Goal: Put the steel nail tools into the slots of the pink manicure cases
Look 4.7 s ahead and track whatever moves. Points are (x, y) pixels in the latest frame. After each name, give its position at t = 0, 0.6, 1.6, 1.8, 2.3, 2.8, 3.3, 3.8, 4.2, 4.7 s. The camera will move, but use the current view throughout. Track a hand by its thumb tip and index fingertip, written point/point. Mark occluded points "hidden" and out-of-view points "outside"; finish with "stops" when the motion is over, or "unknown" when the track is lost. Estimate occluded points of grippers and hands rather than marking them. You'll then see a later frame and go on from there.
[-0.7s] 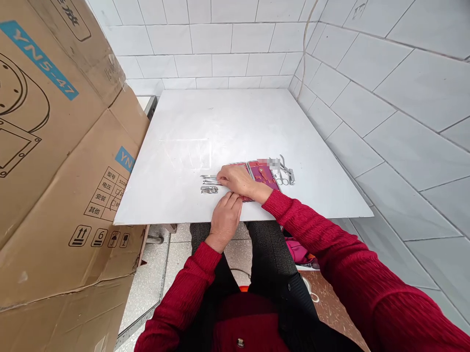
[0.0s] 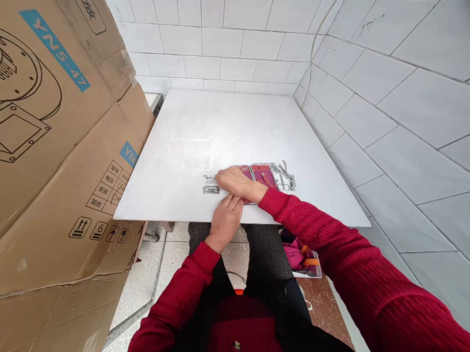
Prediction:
slim steel nail tool: (211, 178) (211, 177) (234, 170) (234, 169) (234, 172) (233, 176) (233, 180) hidden hidden hidden
right hand: (221, 181)/(222, 184) (219, 183)/(221, 183) (236, 173)/(231, 165) (235, 172)/(229, 162) (236, 172)/(230, 167) (238, 170)/(231, 169) (238, 176)/(232, 174) (227, 178)/(224, 182) (223, 180)/(224, 186) (218, 183)/(218, 185)

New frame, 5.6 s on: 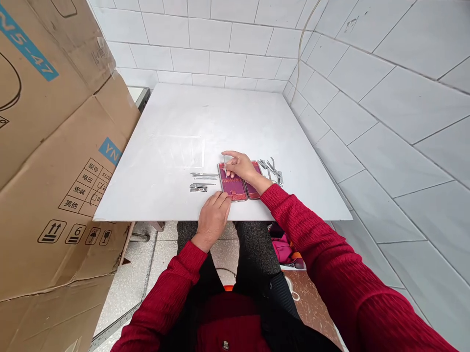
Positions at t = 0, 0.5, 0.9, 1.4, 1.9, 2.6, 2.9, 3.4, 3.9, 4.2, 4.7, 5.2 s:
slim steel cuticle pusher: (225, 164) (223, 169) (223, 172) (224, 175) (224, 178) hidden hidden hidden hidden hidden hidden (224, 178)
flat-tipped steel nail tool: (204, 175) (204, 175) (204, 175) (204, 175) (204, 175) (204, 175) (204, 175) (199, 175) (200, 175) (200, 174) (209, 170) (230, 164)
right hand: (224, 168)/(221, 156) (223, 170)/(219, 161) (224, 167)/(218, 166) (226, 167)/(218, 167) (229, 170)/(220, 169) (222, 171)/(217, 173) (213, 176)/(210, 180) (209, 175)/(210, 181) (207, 177)/(207, 178) (207, 177)/(207, 178) (213, 176)/(207, 168) (229, 163)/(226, 152)

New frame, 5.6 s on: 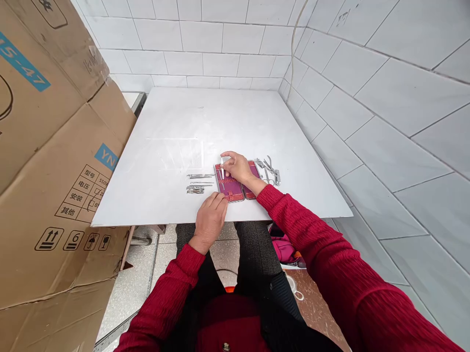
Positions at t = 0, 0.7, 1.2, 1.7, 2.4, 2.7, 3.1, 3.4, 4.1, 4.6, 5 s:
flat-tipped steel nail tool: (222, 168) (223, 175) (223, 178) hidden hidden hidden hidden hidden hidden hidden hidden
right hand: (222, 166)/(219, 157) (226, 166)/(218, 165) (227, 169)/(219, 169) (207, 177)/(206, 182) (205, 172)/(206, 176) (206, 172)/(207, 176) (206, 171)/(207, 174) (207, 170)/(208, 174) (204, 178)/(204, 182) (208, 182)/(207, 185) (207, 174)/(208, 177)

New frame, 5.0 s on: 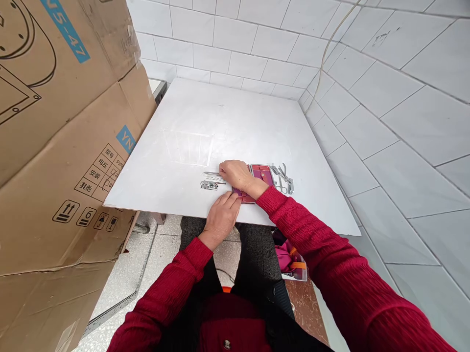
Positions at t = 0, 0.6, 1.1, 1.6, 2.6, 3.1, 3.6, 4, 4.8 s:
right hand: (223, 171)/(222, 174) (223, 171)/(220, 173) (225, 167)/(223, 171) (230, 168)/(228, 171) (254, 189)/(249, 189) (254, 190)/(249, 190) (225, 187)/(222, 187) (219, 190)/(216, 189) (214, 185)/(215, 188)

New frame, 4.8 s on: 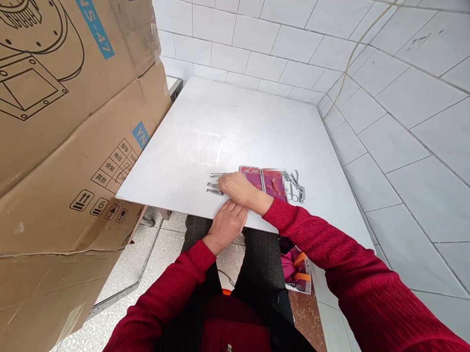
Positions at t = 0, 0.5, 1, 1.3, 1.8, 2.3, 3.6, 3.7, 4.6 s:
flat steel nail file: (215, 185) (238, 168) (252, 168) (249, 171) (248, 174) (247, 179) hidden hidden hidden
left hand: (246, 213)/(247, 213) (245, 213)/(251, 205) (245, 211)/(253, 203) (245, 211)/(253, 203) (246, 210)/(252, 204) (246, 211)/(251, 204) (245, 212)/(249, 207) stops
right hand: (223, 186)/(223, 189) (238, 171)/(240, 173) (252, 171)/(250, 158) (250, 169)/(248, 160) (253, 168)/(246, 166) (256, 171)/(247, 171) (230, 181)/(231, 186) stops

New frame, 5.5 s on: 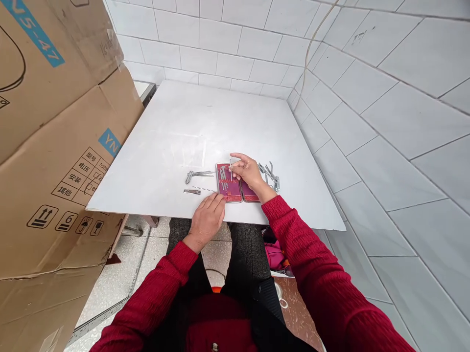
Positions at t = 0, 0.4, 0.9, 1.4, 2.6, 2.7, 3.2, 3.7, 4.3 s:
thin steel nail pick: (231, 168) (229, 171) (227, 172) (227, 173) (225, 176) (225, 177) (226, 179) hidden hidden
thin steel ear pick: (206, 189) (206, 189) (206, 189) (206, 189) (206, 189) (206, 189) (206, 189) (200, 194) (218, 175)
right hand: (229, 168)/(230, 157) (231, 165)/(231, 156) (230, 166)/(227, 160) (234, 166)/(225, 162) (230, 172)/(220, 171) (231, 172)/(221, 171) (231, 172)/(221, 170) (207, 191)/(207, 194) (221, 175)/(219, 169)

